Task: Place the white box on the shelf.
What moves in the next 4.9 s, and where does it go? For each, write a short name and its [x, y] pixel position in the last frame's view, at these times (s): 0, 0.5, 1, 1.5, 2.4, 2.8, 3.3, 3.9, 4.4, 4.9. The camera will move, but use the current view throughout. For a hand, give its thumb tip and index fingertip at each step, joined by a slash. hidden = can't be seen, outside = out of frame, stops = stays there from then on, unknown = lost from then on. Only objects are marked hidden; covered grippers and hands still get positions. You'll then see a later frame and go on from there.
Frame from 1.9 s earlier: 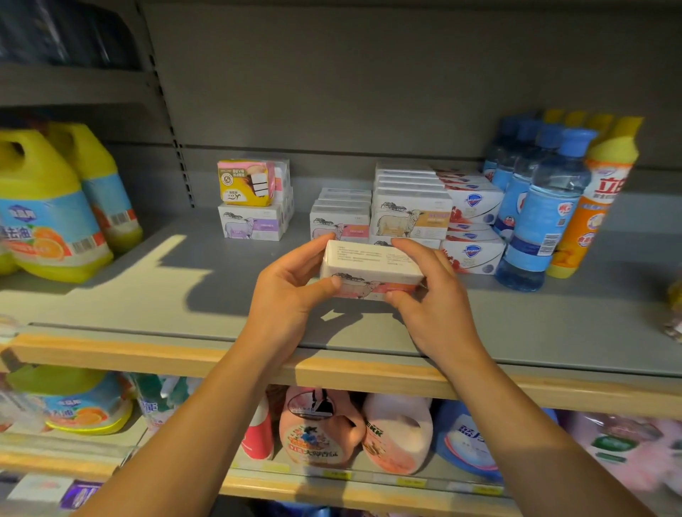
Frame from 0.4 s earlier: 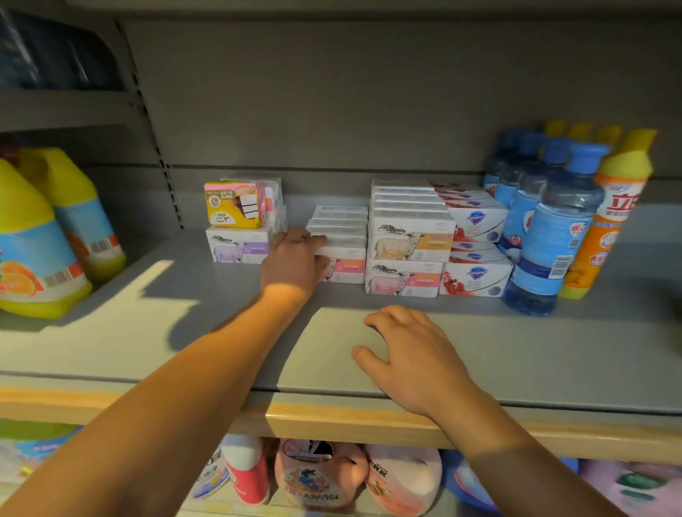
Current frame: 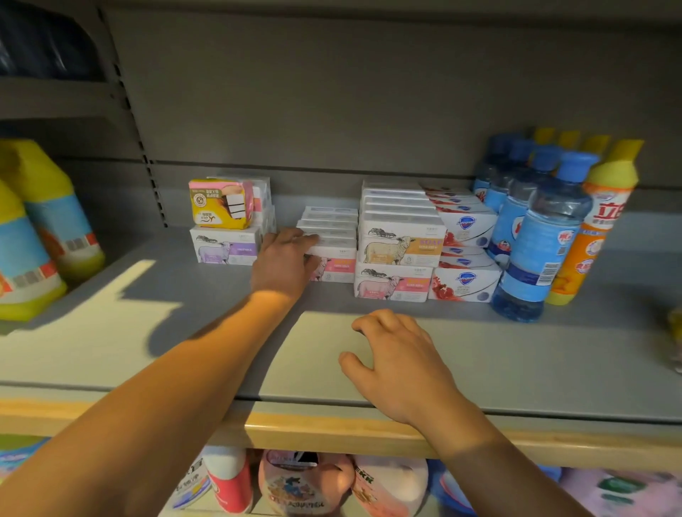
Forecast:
yellow and pink soap pack: [221, 204] [221, 204] [221, 204] [215, 204] [359, 313] [366, 318] [438, 323] outside outside outside
left hand: [312, 257]/[312, 236] [268, 281]/[260, 254] [181, 298]/[172, 307] [174, 292]/[180, 294] [338, 303]/[345, 300] [336, 285]/[352, 324] [408, 314]/[417, 297] outside/[639, 368] outside/[632, 375] [530, 348]/[526, 325]
right hand: [345, 347]/[352, 320] [341, 347]/[348, 319] [230, 240]/[234, 209] [223, 210]/[227, 176] [378, 353]/[384, 283] [401, 325]/[391, 298] [463, 316]/[456, 299] outside outside [645, 339]/[653, 305]

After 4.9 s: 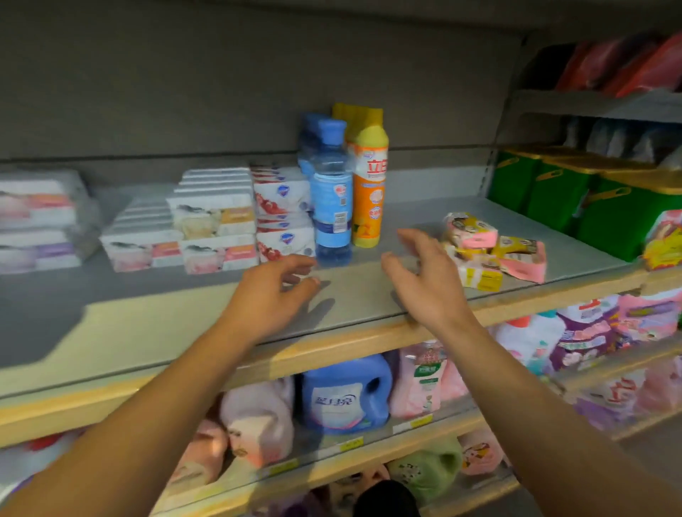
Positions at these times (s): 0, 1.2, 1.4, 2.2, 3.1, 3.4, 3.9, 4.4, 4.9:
white soap box with purple label: [37, 250] [21, 250] [18, 257] [130, 283] [140, 283] [141, 285] [136, 286] [154, 296] [154, 264]
left hand: [316, 280]/[318, 264] outside outside [88, 281]/[91, 266] [92, 283]/[101, 267] [78, 282]/[84, 258] [76, 282]/[71, 252] [124, 302]/[115, 266] [128, 271]/[126, 240]
right hand: [384, 255]/[394, 231] [29, 259]/[23, 228] [24, 262]/[11, 237] [141, 276]/[145, 254] [158, 280]/[162, 251] [169, 293]/[167, 250] [166, 296]/[162, 252] [169, 290]/[184, 256] [208, 303]/[220, 280]

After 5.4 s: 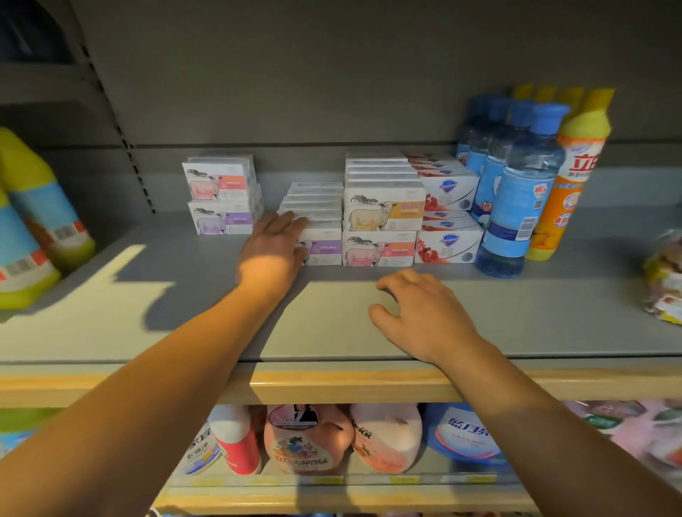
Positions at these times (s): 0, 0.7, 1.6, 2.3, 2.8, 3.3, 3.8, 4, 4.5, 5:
white soap box with pink label: [216, 181] [216, 181] [208, 178] [286, 283] [287, 279] [290, 273] [292, 282] [288, 283] [289, 281] [261, 235]
left hand: [300, 246]/[299, 213] [180, 252]/[177, 241] [154, 242]/[153, 236] [261, 255]/[259, 254] [257, 271]/[263, 254] [264, 268]/[268, 264] [262, 267]/[269, 252] [260, 269]/[250, 243] [264, 280]/[256, 245] [247, 239]/[234, 208]
right hand: [373, 301]/[376, 278] [268, 255]/[267, 236] [216, 180]/[222, 155] [303, 276]/[304, 253] [306, 276]/[315, 261] [334, 235]/[315, 277] [323, 264]/[318, 251] [314, 295]/[313, 241] [319, 297]/[312, 247] [332, 296]/[341, 271]

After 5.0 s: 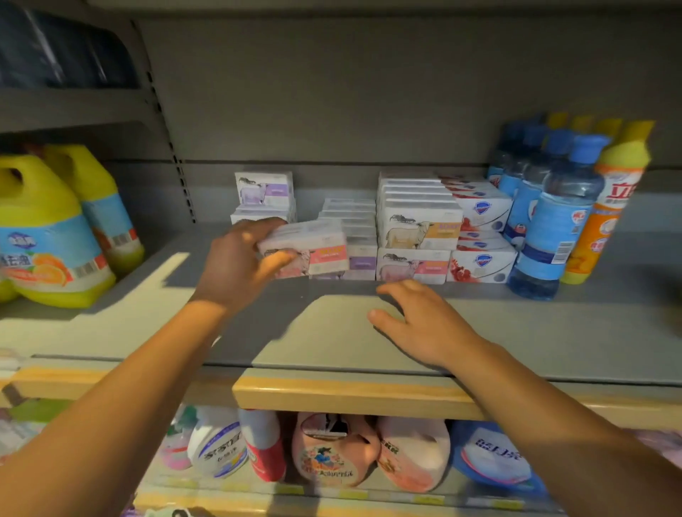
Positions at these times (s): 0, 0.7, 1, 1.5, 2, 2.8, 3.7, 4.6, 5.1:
white soap box with pink label: [305, 249] [352, 193] stops
white soap box with purple label: [256, 216] [256, 216] [256, 216] [256, 216] [256, 216] [249, 230] [240, 264] [311, 291] [304, 278]
left hand: [292, 253]/[280, 223] [344, 186]/[339, 172] [350, 191]/[340, 175] [351, 190]/[344, 170] [303, 234]/[304, 224] [191, 258]/[194, 250] [213, 264]/[213, 250] [277, 275]/[288, 283] [272, 284]/[273, 267]
right hand: [370, 310]/[376, 287] [373, 314]/[376, 293] [373, 315]/[376, 293] [374, 315]/[377, 293] [368, 314]/[376, 295] [249, 230]/[258, 204] [245, 259]/[241, 230] [337, 269]/[330, 276] [330, 284]/[333, 254]

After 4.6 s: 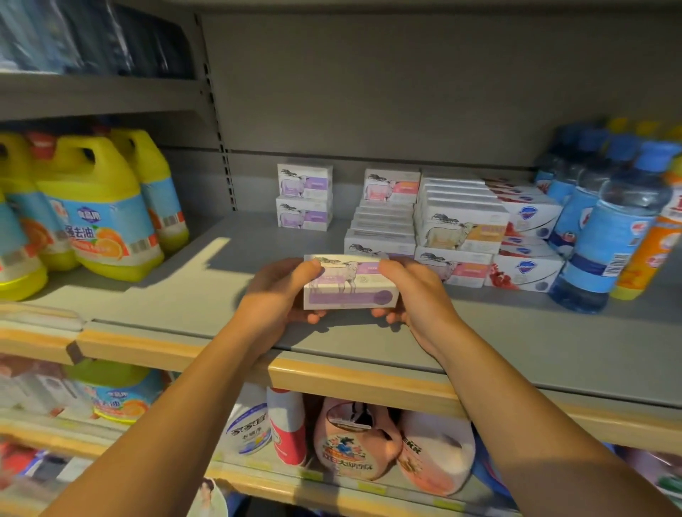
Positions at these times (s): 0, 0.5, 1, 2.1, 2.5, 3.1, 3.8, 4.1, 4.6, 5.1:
white soap box with purple label: [351, 282] [345, 269] [333, 272] [366, 182] [384, 181] [383, 192] [389, 190] stops
white soap box with purple label: [304, 181] [304, 181] [304, 181] [304, 181] [304, 181] [304, 181] [293, 177] [310, 219] [388, 287] [391, 284]
left hand: [319, 264]/[327, 273] [313, 272]/[314, 257] [303, 267]/[307, 246] [301, 238]/[297, 224] [301, 255]/[294, 254] [293, 247]/[291, 238] [269, 224]/[266, 217] [292, 224]/[293, 210] [364, 273]/[359, 286] [367, 260]/[364, 290]
right hand: [378, 263]/[369, 270] [370, 277]/[375, 248] [368, 274]/[357, 253] [375, 184]/[372, 157] [392, 180]/[391, 161] [355, 167]/[366, 161] [300, 174]/[311, 156] [321, 211]/[325, 187] [401, 315]/[414, 248] [415, 263]/[406, 284]

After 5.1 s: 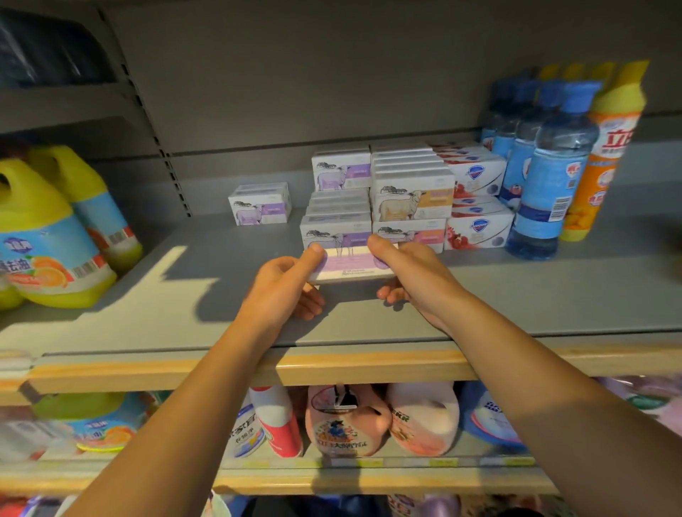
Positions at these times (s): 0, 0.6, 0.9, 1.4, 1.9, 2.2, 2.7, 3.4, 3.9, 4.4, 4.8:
white soap box with purple label: [350, 263] [347, 262] [350, 257] [341, 266] [333, 160] [335, 160] [339, 177] [331, 183] [340, 174] stops
white soap box with purple label: [258, 207] [258, 207] [258, 207] [258, 207] [258, 207] [258, 207] [258, 207] [258, 207] [256, 209] [237, 216] [303, 250]
left hand: [319, 244]/[324, 274] [317, 263]/[321, 251] [316, 266]/[322, 246] [318, 261]/[316, 234] [259, 241]/[253, 238] [270, 253]/[259, 249] [270, 254]/[261, 243] [260, 247]/[255, 239] [215, 226]/[216, 224] [219, 215]/[212, 205] [275, 255]/[279, 233]
right hand: [366, 239]/[365, 261] [364, 266]/[375, 215] [366, 265]/[375, 215] [342, 271]/[335, 232] [336, 159]/[330, 133] [336, 154]/[332, 136] [339, 173]/[338, 157] [297, 166]/[301, 148] [260, 212]/[269, 184] [242, 211]/[241, 187] [312, 242]/[306, 215]

